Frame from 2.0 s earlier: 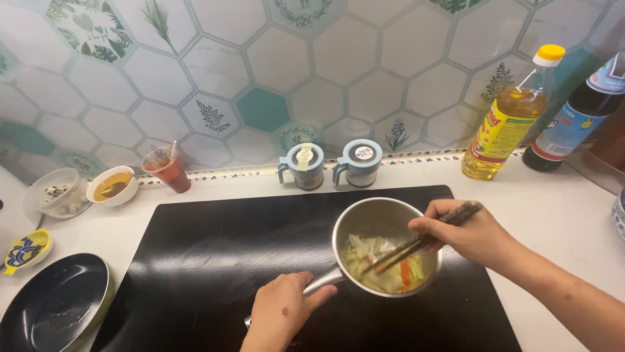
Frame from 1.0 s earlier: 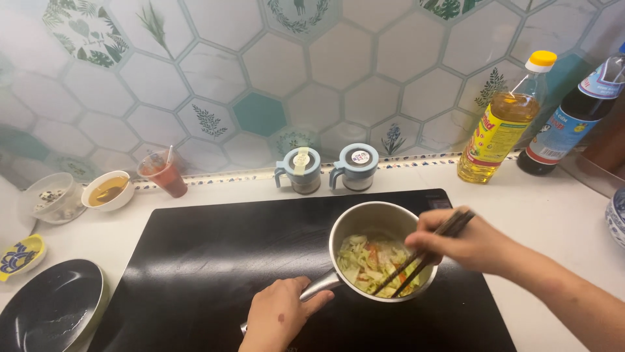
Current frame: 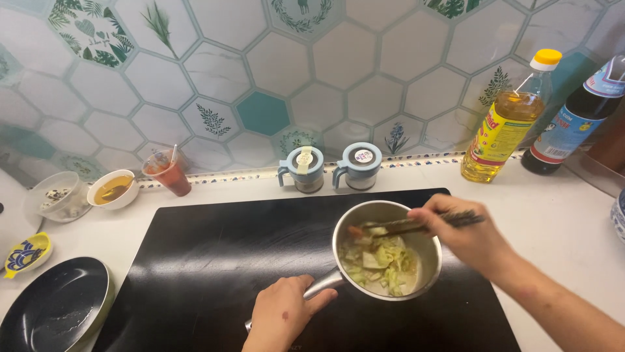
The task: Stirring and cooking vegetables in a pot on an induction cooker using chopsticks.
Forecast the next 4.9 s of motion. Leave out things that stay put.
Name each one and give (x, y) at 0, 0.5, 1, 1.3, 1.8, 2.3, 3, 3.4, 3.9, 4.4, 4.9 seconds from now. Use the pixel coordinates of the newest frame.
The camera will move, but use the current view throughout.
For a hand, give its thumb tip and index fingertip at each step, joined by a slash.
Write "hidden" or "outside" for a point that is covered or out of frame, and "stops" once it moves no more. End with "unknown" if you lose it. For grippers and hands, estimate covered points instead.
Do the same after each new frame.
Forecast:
pair of dark chopsticks: (423, 224) (424, 244) (427, 220) (417, 240) (398, 243) (424, 239) (439, 235) (430, 254) (426, 224) (415, 251) (413, 238)
right hand: (416, 215)/(415, 220) (416, 221)/(419, 238) (415, 217)/(417, 219) (414, 216)/(409, 232) (395, 225)/(393, 237) (408, 240)/(417, 240) (422, 229)/(437, 230) (419, 233)/(420, 245) (416, 223)/(419, 225) (407, 248)/(407, 250) (403, 231)/(403, 237)

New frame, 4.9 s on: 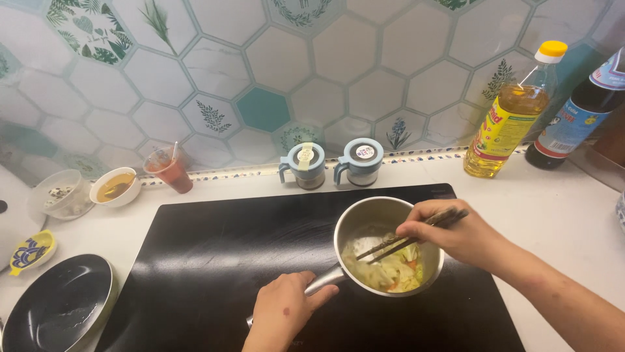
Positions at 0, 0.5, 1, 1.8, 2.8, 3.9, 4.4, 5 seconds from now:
pair of dark chopsticks: (413, 236) (424, 216) (404, 249) (424, 249) (441, 247) (414, 243) (423, 234) (420, 219)
right hand: (404, 228)/(403, 234) (410, 212)/(417, 215) (396, 244)/(400, 251) (417, 243)/(415, 245) (419, 243)/(439, 248) (404, 242)/(409, 242) (413, 217)/(424, 234) (413, 215)/(418, 218)

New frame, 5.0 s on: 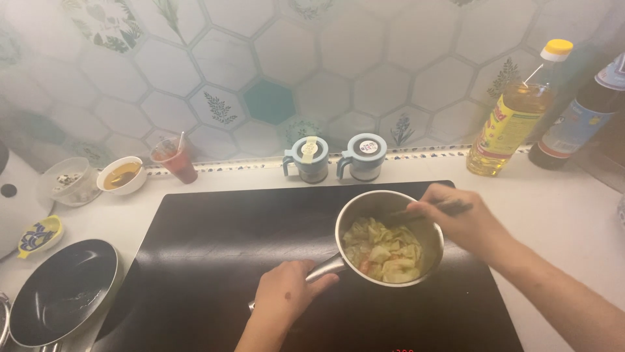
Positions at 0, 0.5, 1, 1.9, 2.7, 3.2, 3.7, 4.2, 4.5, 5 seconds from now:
pair of dark chopsticks: (422, 213) (408, 246) (425, 227) (413, 248) (421, 237) (426, 214) (422, 241) (435, 225) (438, 226) (427, 215)
left hand: (334, 280)/(313, 274) (334, 280)/(311, 282) (334, 280)/(315, 279) (334, 279)/(307, 283) (332, 275)/(313, 276) (331, 277)/(313, 274) (331, 279)/(315, 272) outside/(363, 351) outside (343, 285)/(327, 270)
right hand: (415, 209)/(420, 213) (401, 235)/(404, 241) (415, 217)/(416, 225) (399, 231)/(407, 247) (410, 216)/(415, 231) (417, 211)/(423, 214) (414, 225)/(424, 235) (422, 212)/(435, 223) (423, 210)/(435, 222) (417, 211)/(420, 212)

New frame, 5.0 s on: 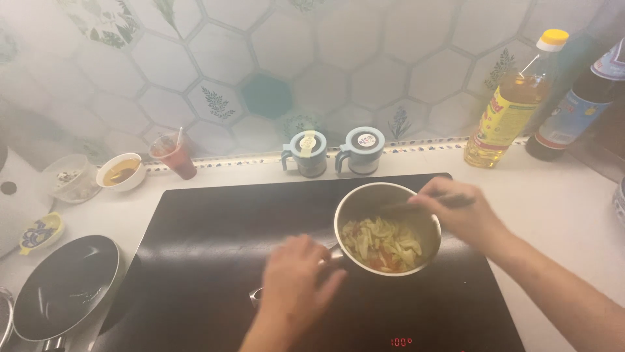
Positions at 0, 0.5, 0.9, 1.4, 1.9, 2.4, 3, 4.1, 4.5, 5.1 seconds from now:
pair of dark chopsticks: (425, 205) (407, 235) (430, 221) (425, 216) (420, 223) (403, 226) (428, 230) (416, 239) (426, 207) (422, 214)
left hand: (342, 276)/(325, 261) (326, 273)/(295, 284) (325, 274)/(297, 286) (327, 274)/(297, 286) (327, 274)/(300, 283) (325, 273)/(303, 279) (326, 275)/(297, 286) stops
right hand: (415, 201)/(418, 202) (396, 226)/(403, 233) (415, 212)/(428, 220) (417, 207)/(422, 212) (415, 202)/(417, 217) (397, 209)/(396, 217) (419, 217)/(427, 226) (405, 232)/(413, 235) (413, 205)/(420, 207) (416, 204)/(424, 210)

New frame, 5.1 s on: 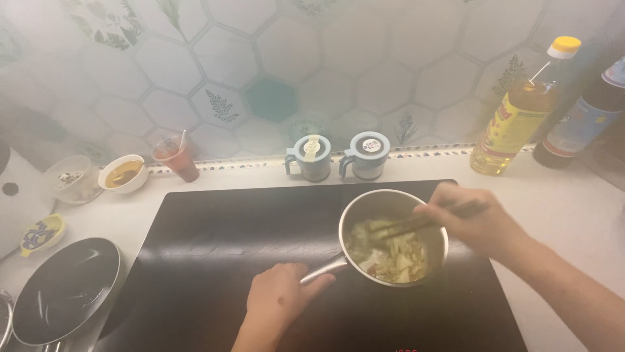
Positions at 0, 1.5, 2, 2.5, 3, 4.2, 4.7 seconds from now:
pair of dark chopsticks: (428, 221) (418, 236) (428, 232) (444, 212) (411, 234) (429, 218) (439, 221)
left hand: (330, 281)/(300, 290) (330, 281)/(300, 288) (330, 282)/(300, 292) (331, 282)/(300, 294) (332, 282)/(301, 293) (358, 292)/(341, 273) outside
right hand: (421, 211)/(430, 217) (410, 231)/(421, 232) (420, 223)/(425, 231) (433, 210)/(442, 211) (398, 224)/(399, 229) (420, 216)/(425, 219) (424, 216)/(432, 221)

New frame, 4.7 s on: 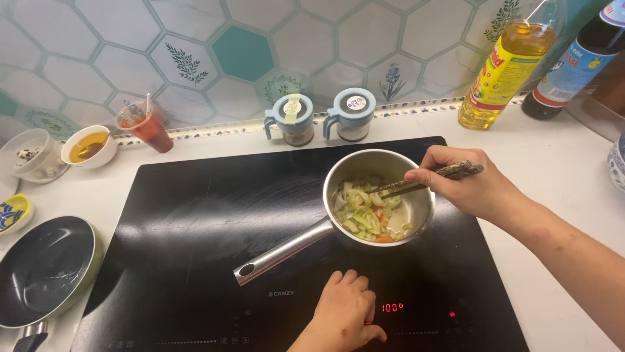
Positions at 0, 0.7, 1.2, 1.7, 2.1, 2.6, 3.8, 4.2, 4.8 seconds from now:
pair of dark chopsticks: (428, 181) (410, 179) (399, 203) (421, 192) (422, 177) (393, 201) (441, 172) (439, 195) (434, 200)
left hand: (382, 342)/(362, 324) (321, 248)/(298, 232) (313, 252)/(285, 258) (312, 254)/(285, 261) stops
right hand: (412, 176)/(420, 181) (404, 180)/(405, 179) (393, 201)/(394, 202) (410, 177)/(415, 189) (412, 166)/(417, 174) (395, 181)/(387, 193) (420, 176)/(426, 177) (413, 191)/(428, 197) (406, 187)/(432, 191)

